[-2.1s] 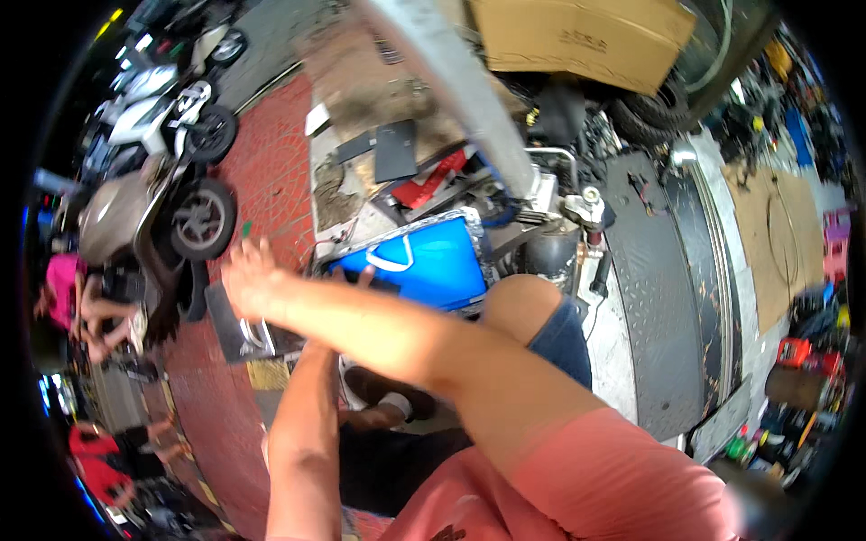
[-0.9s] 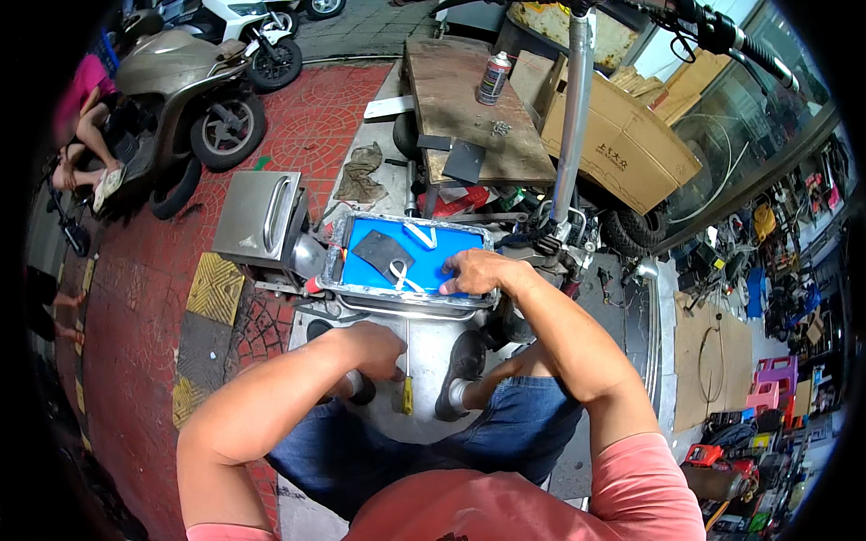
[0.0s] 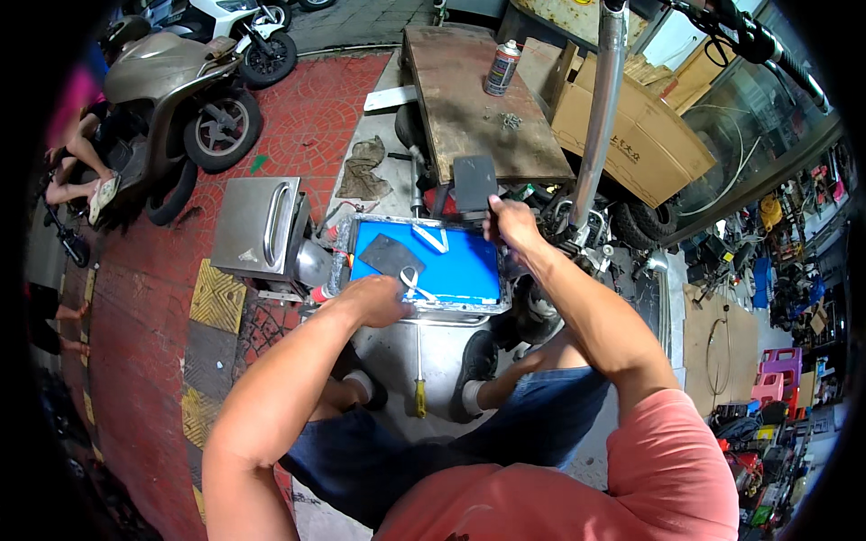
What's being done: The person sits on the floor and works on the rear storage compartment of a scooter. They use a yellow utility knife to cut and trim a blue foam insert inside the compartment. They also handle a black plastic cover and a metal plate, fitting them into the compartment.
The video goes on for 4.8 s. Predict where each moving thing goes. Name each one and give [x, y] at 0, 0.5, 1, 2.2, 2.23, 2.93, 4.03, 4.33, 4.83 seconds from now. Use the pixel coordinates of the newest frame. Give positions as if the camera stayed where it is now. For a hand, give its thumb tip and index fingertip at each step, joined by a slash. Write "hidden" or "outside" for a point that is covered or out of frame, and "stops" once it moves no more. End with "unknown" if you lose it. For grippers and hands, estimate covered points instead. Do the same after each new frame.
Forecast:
large black foam pad: [475, 183] [474, 268] hidden hidden hidden [486, 251] [247, 213] [255, 209] [252, 209]
metal box lid with handle: [256, 225] [256, 225] [256, 225] [243, 315] [243, 315] [255, 315] stops
left hand: [412, 311]/[395, 304] [423, 325]/[407, 317] [349, 241]/[338, 240] [282, 352]/[279, 338] [282, 352]/[279, 337] [203, 361]/[203, 355] [247, 230]/[235, 212] [255, 229]/[242, 214] [245, 229]/[237, 214]
right hand: [493, 197]/[488, 216] [480, 234]/[494, 218] [453, 261]/[475, 232] [456, 262]/[475, 233] [456, 262]/[475, 233] [476, 260]/[490, 245] [260, 230]/[249, 212] [269, 229]/[267, 213] [268, 225]/[262, 214]

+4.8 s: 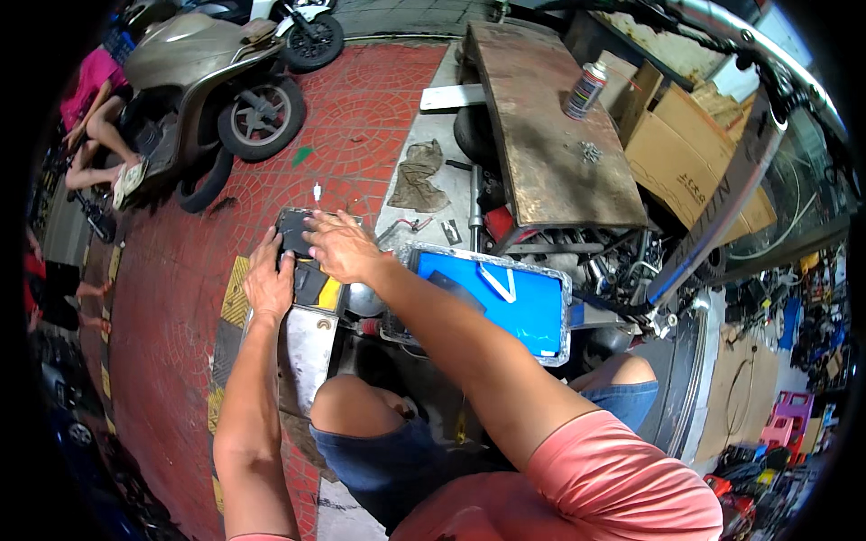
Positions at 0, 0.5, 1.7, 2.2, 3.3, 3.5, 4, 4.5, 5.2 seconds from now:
small black foam strip: hidden hidden [444, 243] [537, 308] hidden hidden hidden hidden [538, 295]
right hand: [314, 252]/[306, 236] [417, 211]/[426, 207] [439, 265]/[470, 252] [522, 318]/[559, 307] [535, 299]/[538, 274] [530, 284]/[541, 269] [502, 303]/[540, 271] [502, 305]/[538, 272] [517, 305]/[546, 307]

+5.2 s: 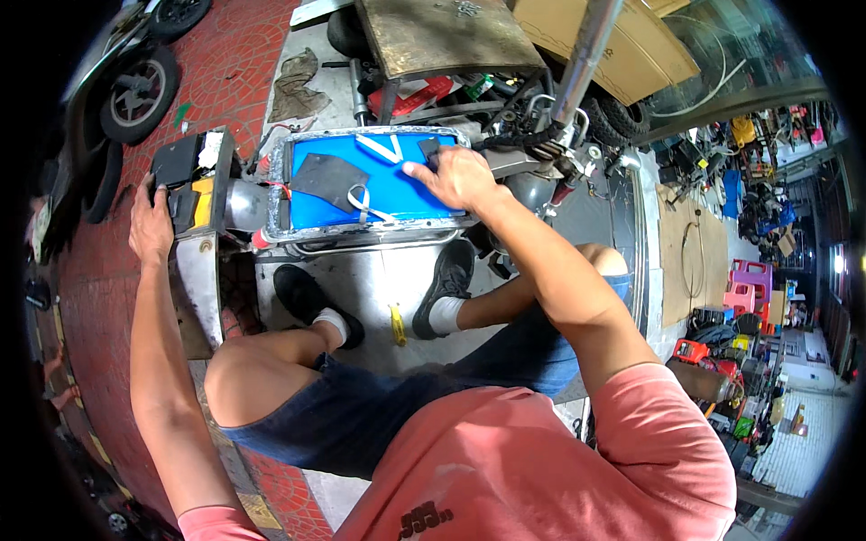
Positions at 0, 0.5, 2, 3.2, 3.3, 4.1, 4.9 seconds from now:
worn dark gray foam sheet: [329, 180] [329, 180] [449, 163] [465, 241] [463, 234] [429, 185] [417, 217]
right hand: [407, 165]/[445, 167] [431, 225]/[445, 227] [489, 155]/[429, 159] [481, 220]/[438, 237] [484, 213]/[444, 228] [419, 211]/[446, 167] [416, 226]/[431, 195]

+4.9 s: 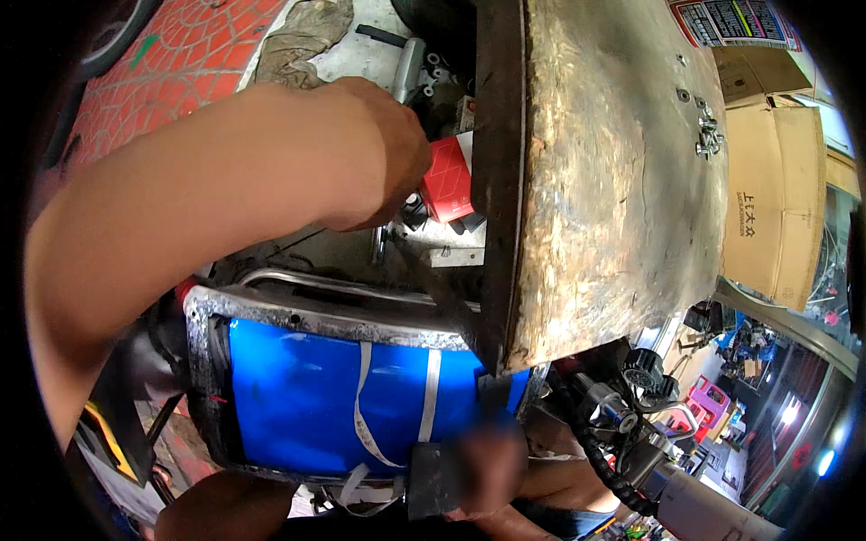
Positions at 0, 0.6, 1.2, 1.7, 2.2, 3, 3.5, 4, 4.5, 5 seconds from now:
worn dark gray foam sheet: [433, 479] [456, 444] outside outside hidden hidden hidden hidden [555, 455] outside
left hand: [358, 187]/[353, 174] [440, 527]/[388, 473] [193, 324]/[193, 294] [219, 240]/[213, 193] [442, 474]/[446, 442] [607, 531]/[603, 503] outside/[631, 539] outside/[583, 513] [667, 501]/[605, 442] outside/[596, 495]
right hand: [429, 494]/[461, 437] [443, 466]/[493, 426] outside outside unknown

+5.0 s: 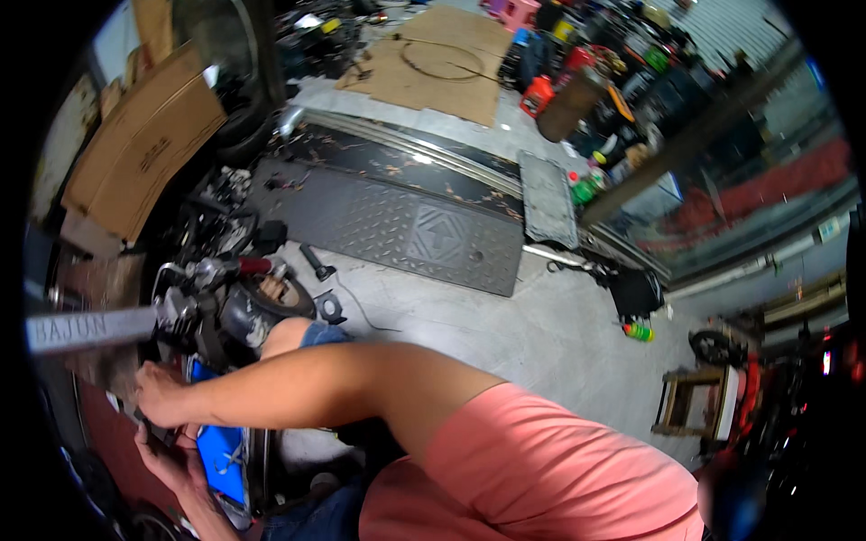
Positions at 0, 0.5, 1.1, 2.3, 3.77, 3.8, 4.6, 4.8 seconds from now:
small black foam strip: [198, 369] [198, 369] hidden [199, 383] [216, 385] stops
worn dark gray foam sheet: [160, 429] [175, 481] [163, 459] [218, 439] [222, 447] stops
left hand: [138, 421]/[149, 395] [170, 484]/[176, 474] [140, 465]/[157, 455] [216, 447]/[203, 437] [227, 440]/[211, 438] stops
right hand: [141, 390]/[147, 392] [181, 478]/[169, 462] [147, 448]/[162, 442] [206, 396]/[198, 375] [226, 400]/[217, 384] [225, 400]/[217, 385] [234, 405]/[218, 390] [235, 404]/[219, 387]

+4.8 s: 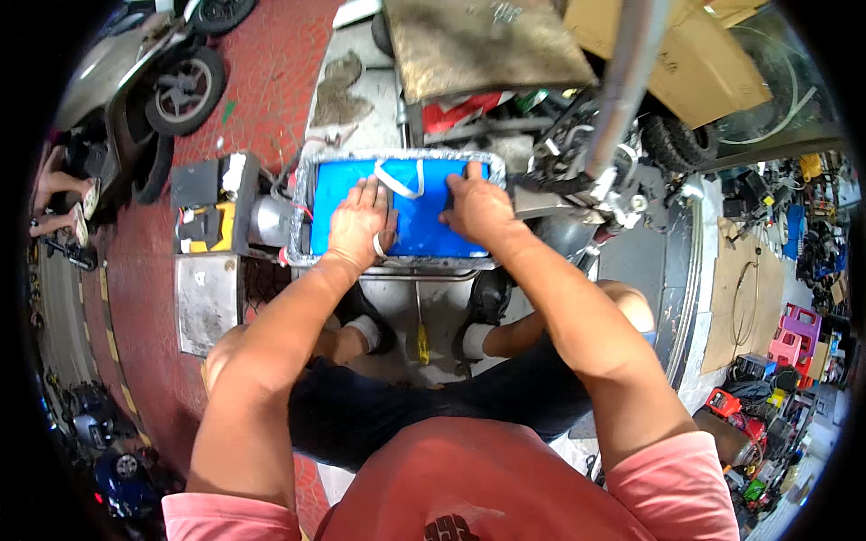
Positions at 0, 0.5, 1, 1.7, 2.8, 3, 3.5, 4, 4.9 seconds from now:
small black foam strip: [456, 189] [461, 193] [466, 192] [465, 190] [468, 202] [469, 202] [465, 199] [465, 180] [457, 176]
worn dark gray foam sheet: [382, 207] [376, 200] [378, 197] [378, 198] [365, 189] [361, 181] [359, 179] [362, 186] [362, 187]
left hand: [391, 213]/[381, 187] [392, 215]/[379, 183] [392, 215]/[380, 184] [395, 212]/[382, 183] [382, 203]/[369, 173] [373, 193]/[360, 166] [371, 191]/[359, 166] [371, 212]/[361, 178] [371, 211]/[360, 175]
right hand: [445, 220]/[457, 192] [462, 225]/[457, 189] [471, 224]/[458, 187] [480, 220]/[460, 185] [474, 239]/[465, 212] [470, 237]/[464, 211] [464, 227]/[464, 210] [471, 199]/[463, 182] [458, 203]/[455, 175]

